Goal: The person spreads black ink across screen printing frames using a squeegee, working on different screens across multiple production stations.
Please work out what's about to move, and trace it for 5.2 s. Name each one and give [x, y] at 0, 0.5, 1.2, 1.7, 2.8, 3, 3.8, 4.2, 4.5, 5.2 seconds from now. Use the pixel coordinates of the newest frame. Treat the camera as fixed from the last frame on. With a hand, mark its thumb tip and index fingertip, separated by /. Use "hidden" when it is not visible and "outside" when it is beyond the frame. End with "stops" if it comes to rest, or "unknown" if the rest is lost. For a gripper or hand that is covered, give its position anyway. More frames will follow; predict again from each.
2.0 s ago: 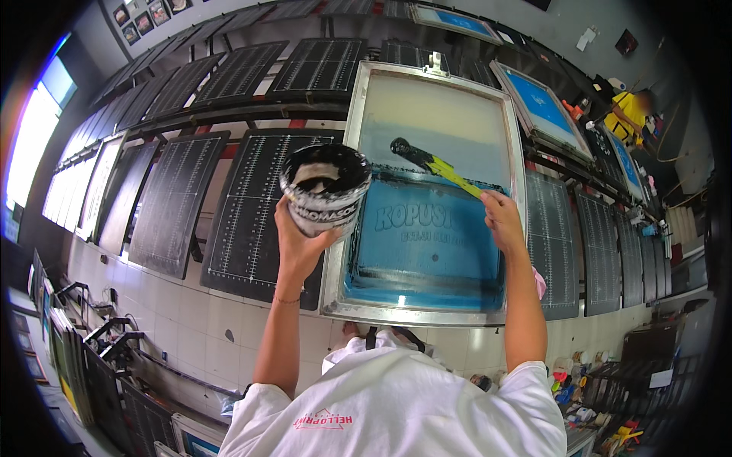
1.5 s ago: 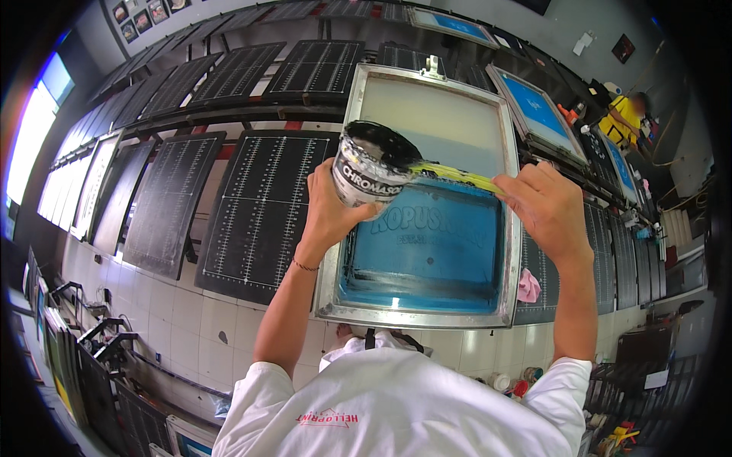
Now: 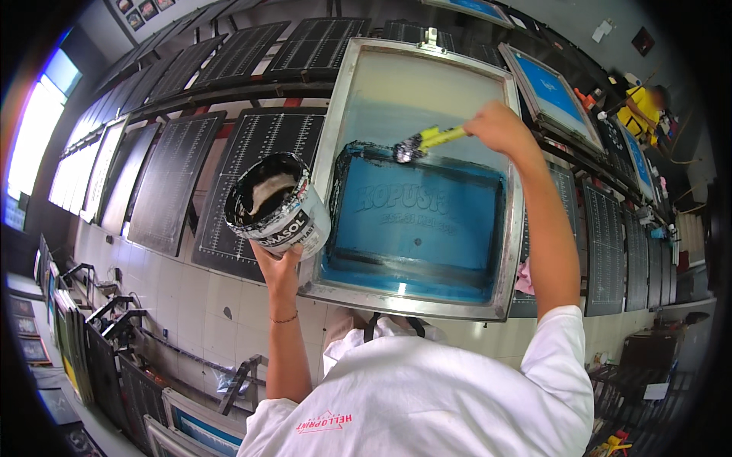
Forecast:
black ink tub with Chromasol label: [277, 207] [291, 171] [384, 131] [310, 158] [242, 220] [232, 231] [255, 203] [258, 197] [302, 181] [298, 162]
yellow-green ink spatula: [435, 139] [441, 121] [546, 250] [507, 309] [406, 150] [405, 146] [391, 219] [394, 256] [439, 217] [438, 238]
left hand: [298, 242]/[259, 215] [304, 213]/[271, 172] [386, 170]/[363, 130] [313, 197]/[289, 159] [260, 259]/[227, 233] [247, 269]/[222, 245] [269, 241]/[245, 217] [273, 232]/[246, 203] [308, 225]/[278, 182] [308, 195]/[281, 164]
right hand: [467, 129]/[479, 131] [496, 135]/[492, 144] [567, 312]/[575, 295] [520, 338]/[525, 343] [448, 159]/[454, 153] [443, 163]/[445, 156] [428, 242]/[433, 234] [439, 272]/[435, 277] [489, 258]/[480, 263] [480, 293]/[488, 276]

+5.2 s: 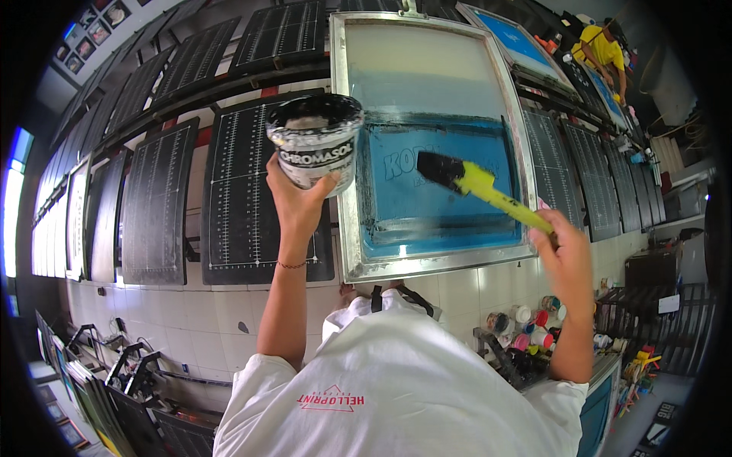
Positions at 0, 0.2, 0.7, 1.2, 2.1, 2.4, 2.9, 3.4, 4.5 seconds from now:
black ink tub with Chromasol label: [316, 142] [293, 147] [286, 153] [281, 160] [320, 148] [299, 138] [277, 148] [264, 164] [255, 189]
yellow-green ink spatula: [483, 189] [453, 238] [405, 253] [382, 149] [404, 151] [422, 208] [404, 250] [506, 132] [405, 96]
left hand: [338, 173]/[294, 149] [319, 177]/[279, 156] [304, 184]/[269, 159] [296, 195]/[263, 169] [331, 190]/[277, 148] [319, 178]/[262, 147] [306, 183]/[256, 158] [295, 198]/[241, 173] [289, 220]/[231, 201]
right hand: [532, 230]/[534, 213] [497, 266]/[500, 256] [429, 291]/[444, 294] [388, 171]/[406, 181] [472, 177]/[462, 214] [486, 224]/[478, 252] [430, 286]/[441, 271] [540, 140]/[541, 129] [445, 86]/[438, 76]

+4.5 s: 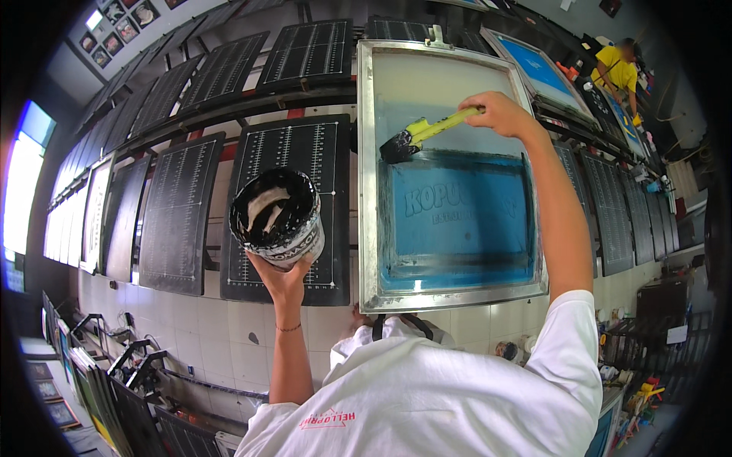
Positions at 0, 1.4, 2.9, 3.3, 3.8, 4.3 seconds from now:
black ink tub with Chromasol label: [278, 217] [360, 181] [331, 194] [318, 176] [299, 190] [307, 197]
yellow-green ink spatula: [428, 130] [445, 219] [430, 172] [452, 247] [399, 263] [443, 149]
left hand: [309, 250]/[254, 225] [365, 226]/[314, 181] [341, 233]/[289, 193] [338, 216]/[281, 183] [317, 226]/[270, 199] [327, 237]/[275, 202]
right hand: [468, 123]/[461, 111] [533, 255]/[523, 238] [480, 227]/[463, 227] [496, 291]/[490, 279] [430, 319]/[420, 290] [479, 194]/[479, 182]

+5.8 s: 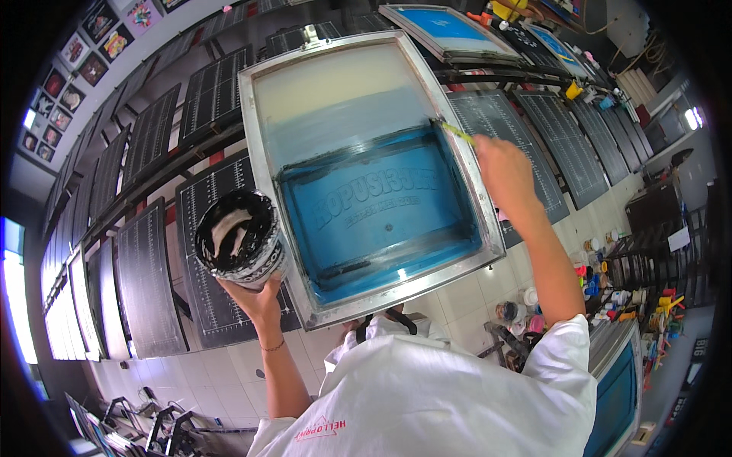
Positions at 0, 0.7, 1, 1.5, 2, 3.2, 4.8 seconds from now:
black ink tub with Chromasol label: [240, 239] [357, 242] [412, 251] [529, 213] [541, 183] hidden hidden
yellow-green ink spatula: [459, 134] [405, 251] [469, 241] [563, 199] hidden hidden hidden
left hand: [277, 270]/[219, 251] [372, 292]/[323, 231] [412, 306]/[380, 241] [511, 263]/[470, 207] [531, 200]/[496, 163] [179, 372]/[177, 367] [145, 439]/[147, 437]
right hand: [485, 152]/[483, 144] [461, 221]/[466, 180] [592, 251]/[587, 225] [513, 275]/[513, 224] [468, 184]/[481, 155] [521, 129]/[529, 127] [128, 358]/[132, 358]

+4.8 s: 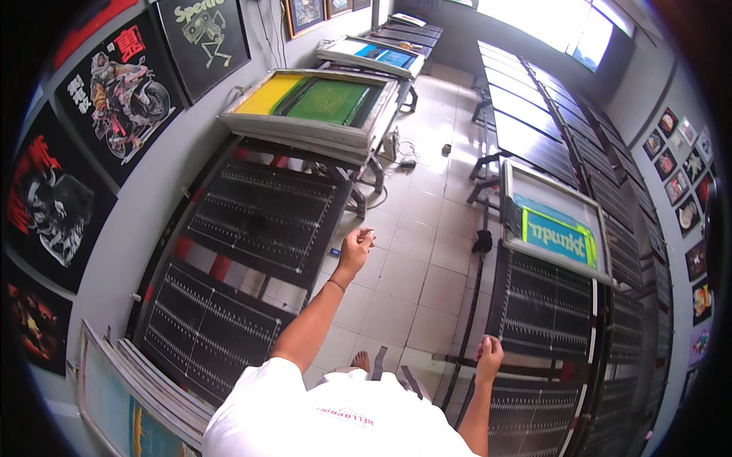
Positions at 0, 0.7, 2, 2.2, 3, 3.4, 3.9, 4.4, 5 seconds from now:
green and yellow printing screen: [309, 99] [327, 105] [206, 325] outside outside outside outside outside outside
left hand: [372, 232]/[373, 231] [317, 142]/[317, 152] [318, 396]/[308, 427] outside outside/[483, 448] outside/[479, 445] [488, 447]/[488, 437] outside outside
right hand: [488, 337]/[482, 339] [388, 83]/[392, 84] [283, 159]/[276, 153] [197, 292]/[199, 289] outside outside outside unknown

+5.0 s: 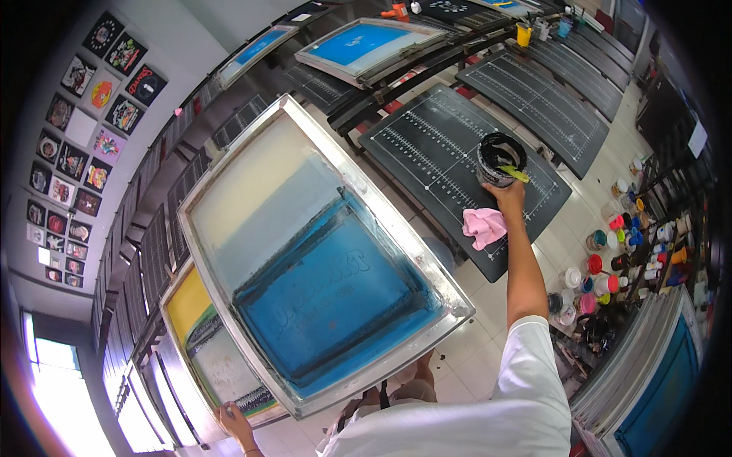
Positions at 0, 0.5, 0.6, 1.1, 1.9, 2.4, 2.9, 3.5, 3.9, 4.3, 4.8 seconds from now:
black ink tub with Chromasol label: [501, 160] [512, 142] [470, 154] [196, 416] [185, 412] [180, 398] [181, 384] [181, 370] [185, 380] [186, 389] [185, 387]
yellow-green ink spatula: [512, 173] [566, 153] [553, 165] [180, 432] [168, 419] [163, 406] [162, 411] [188, 412] [234, 425] [219, 385] [212, 342]
left hand: [231, 403]/[229, 404] [209, 381]/[203, 373] [215, 369]/[203, 355] [234, 437]/[202, 388] [213, 418]/[180, 396] [206, 405]/[173, 391] [206, 395]/[177, 378] [202, 383]/[185, 370] [205, 391]/[194, 379] [207, 400]/[192, 385] [209, 399]/[192, 385]
right hand: [486, 183]/[514, 169] [497, 173]/[532, 147] [467, 205]/[495, 160] [246, 434]/[241, 402] [209, 412]/[221, 397] [173, 392]/[174, 381] [193, 409]/[193, 399] [234, 426]/[240, 418] [287, 436]/[298, 433] [263, 385]/[275, 386] [251, 347]/[261, 342]

